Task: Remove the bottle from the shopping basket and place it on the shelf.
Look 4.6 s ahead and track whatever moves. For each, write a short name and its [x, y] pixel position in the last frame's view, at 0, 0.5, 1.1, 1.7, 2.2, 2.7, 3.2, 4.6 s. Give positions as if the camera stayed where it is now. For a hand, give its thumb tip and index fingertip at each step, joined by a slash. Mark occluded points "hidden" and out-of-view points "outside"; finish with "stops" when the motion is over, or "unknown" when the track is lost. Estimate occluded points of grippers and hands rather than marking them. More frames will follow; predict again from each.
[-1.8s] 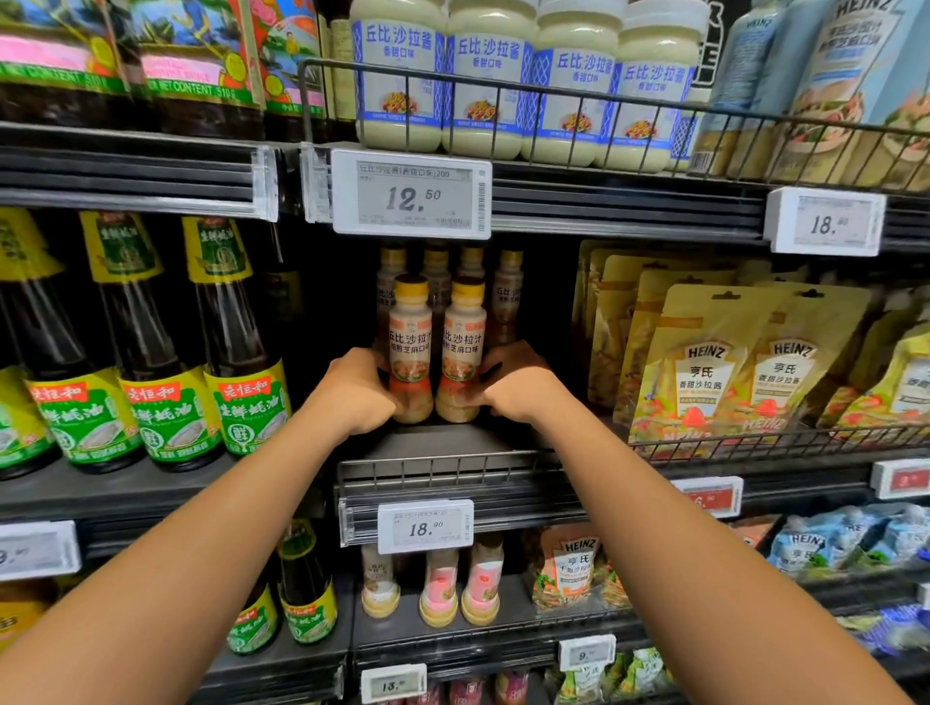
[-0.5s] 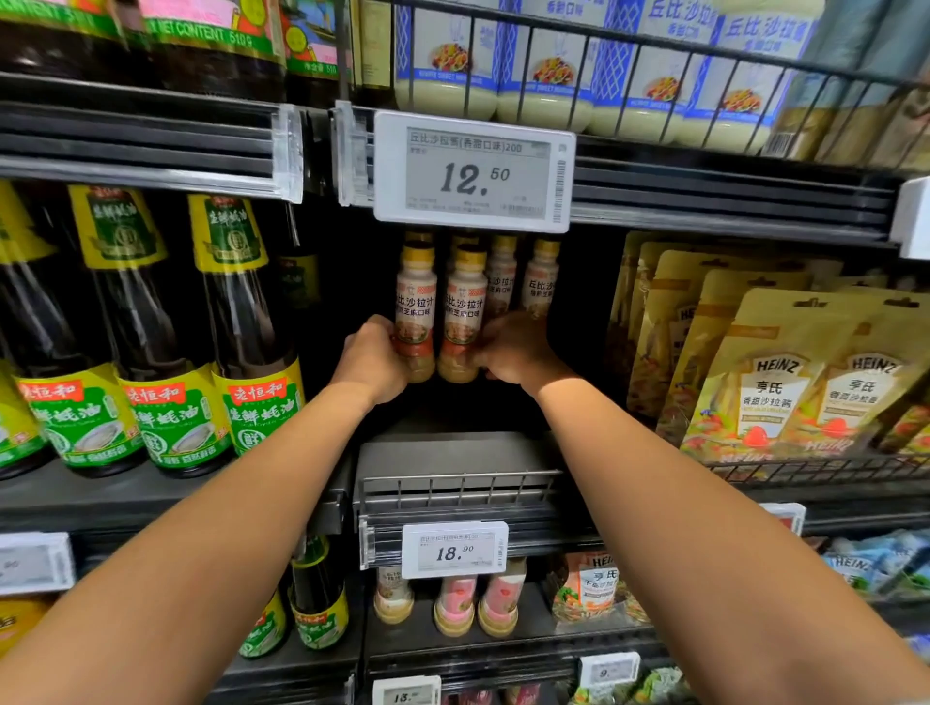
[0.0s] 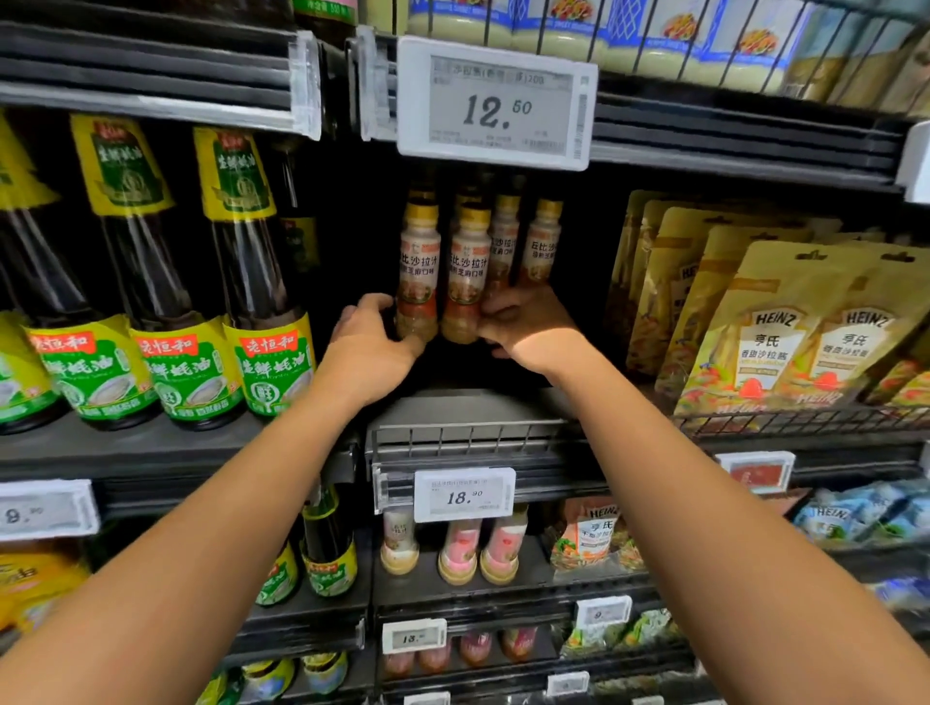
yellow-capped sesame dressing bottle: [418, 272] [421, 251] stops
left hand: [422, 334]/[385, 297] [353, 403]/[343, 386] outside outside outside outside outside outside
right hand: [467, 321]/[475, 325] [433, 378]/[426, 371] outside outside outside outside outside outside

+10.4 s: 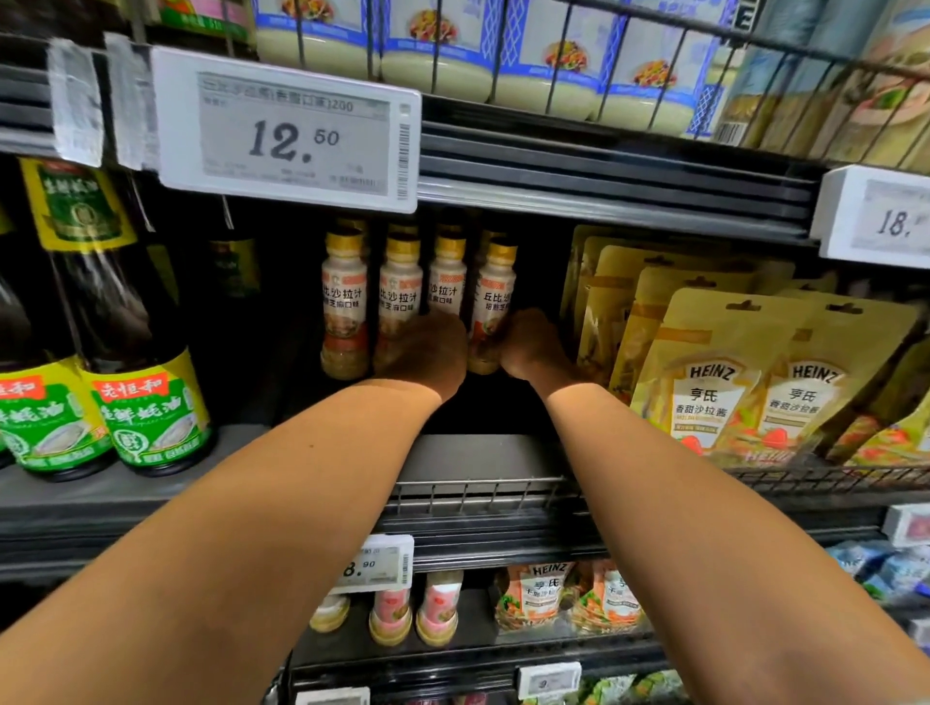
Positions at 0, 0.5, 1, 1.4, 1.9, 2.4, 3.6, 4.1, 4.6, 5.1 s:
left hand: [441, 345]/[435, 330] [444, 351]/[418, 344] [155, 458]/[147, 461] outside outside outside unknown
right hand: [464, 348]/[490, 325] [470, 334]/[472, 332] [225, 424]/[229, 420] outside outside outside outside outside outside outside

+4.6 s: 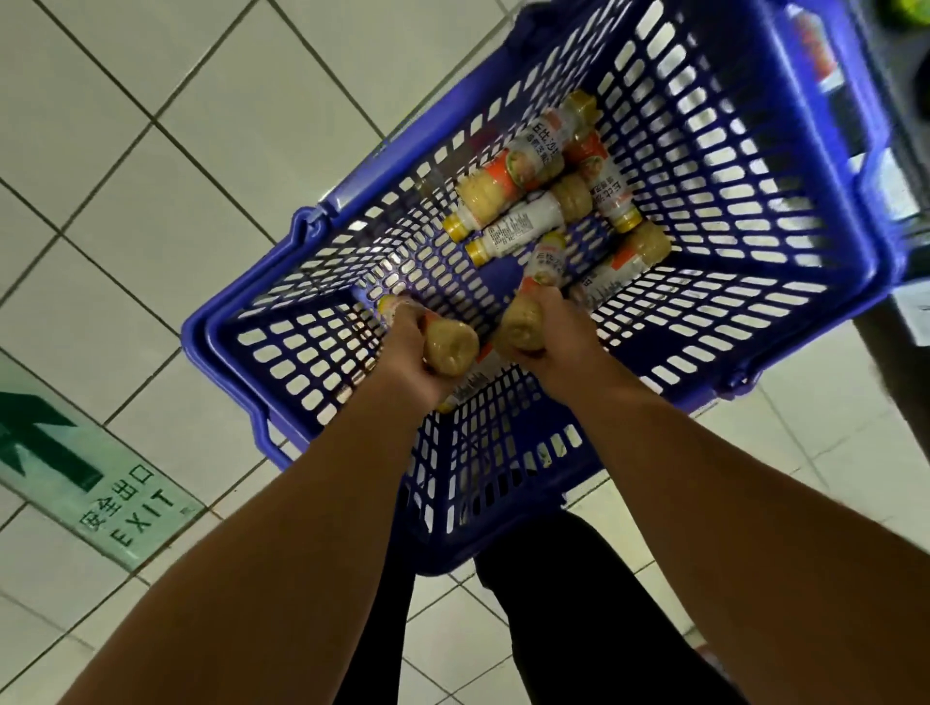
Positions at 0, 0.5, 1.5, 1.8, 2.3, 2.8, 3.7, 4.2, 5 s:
yellow-capped sesame dressing bottle: [429, 333] [443, 355] hidden hidden hidden hidden hidden hidden hidden
yellow-capped sesame dressing bottle: [533, 294] [628, 322] hidden hidden hidden hidden hidden hidden hidden
left hand: [453, 328]/[436, 322] [482, 355]/[458, 332] unknown
right hand: [530, 283]/[534, 300] [586, 381]/[567, 362] unknown

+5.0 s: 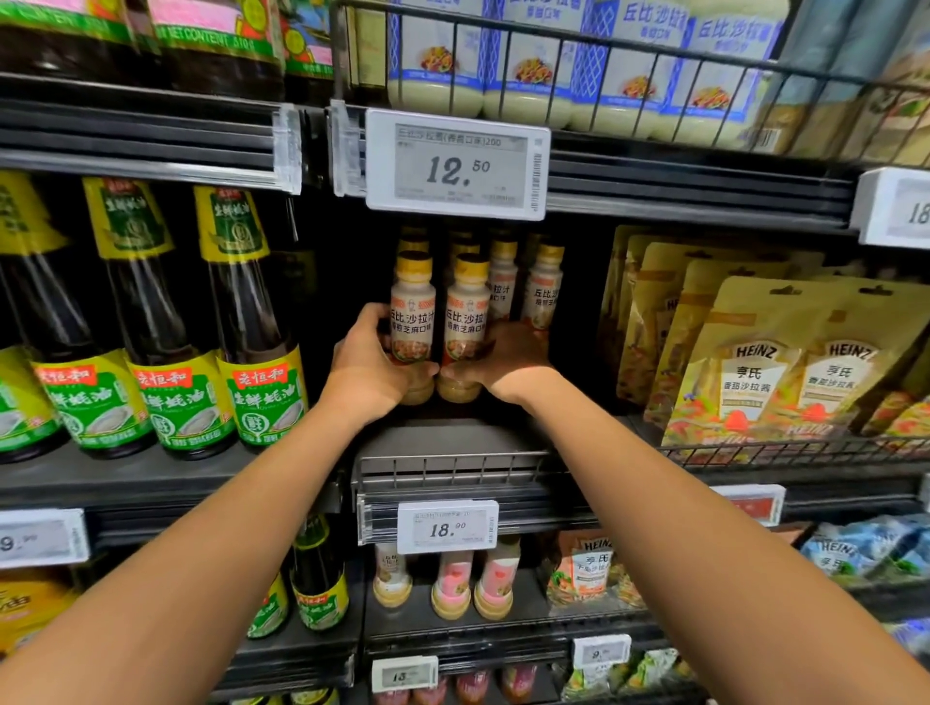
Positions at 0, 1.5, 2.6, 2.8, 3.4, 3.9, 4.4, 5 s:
left hand: [437, 367]/[397, 308] [226, 466]/[205, 442] outside outside outside outside outside outside
right hand: [438, 373]/[462, 334] [289, 456]/[305, 438] outside outside outside outside outside outside

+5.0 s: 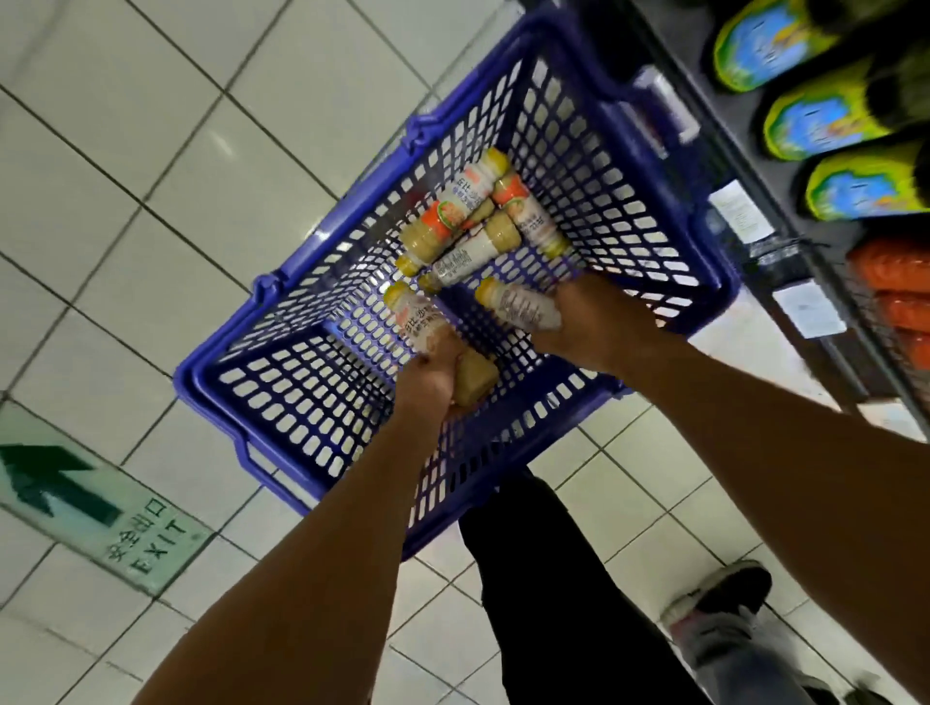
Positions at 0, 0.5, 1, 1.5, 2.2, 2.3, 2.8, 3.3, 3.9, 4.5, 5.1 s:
yellow-capped sesame dressing bottle: [439, 342] [475, 360] hidden hidden hidden hidden hidden hidden hidden hidden hidden
yellow-capped sesame dressing bottle: [541, 313] [686, 482] hidden hidden hidden hidden hidden hidden hidden hidden hidden
left hand: [449, 333]/[455, 360] [503, 470]/[520, 424] unknown
right hand: [528, 339]/[553, 319] [596, 552]/[591, 408] unknown

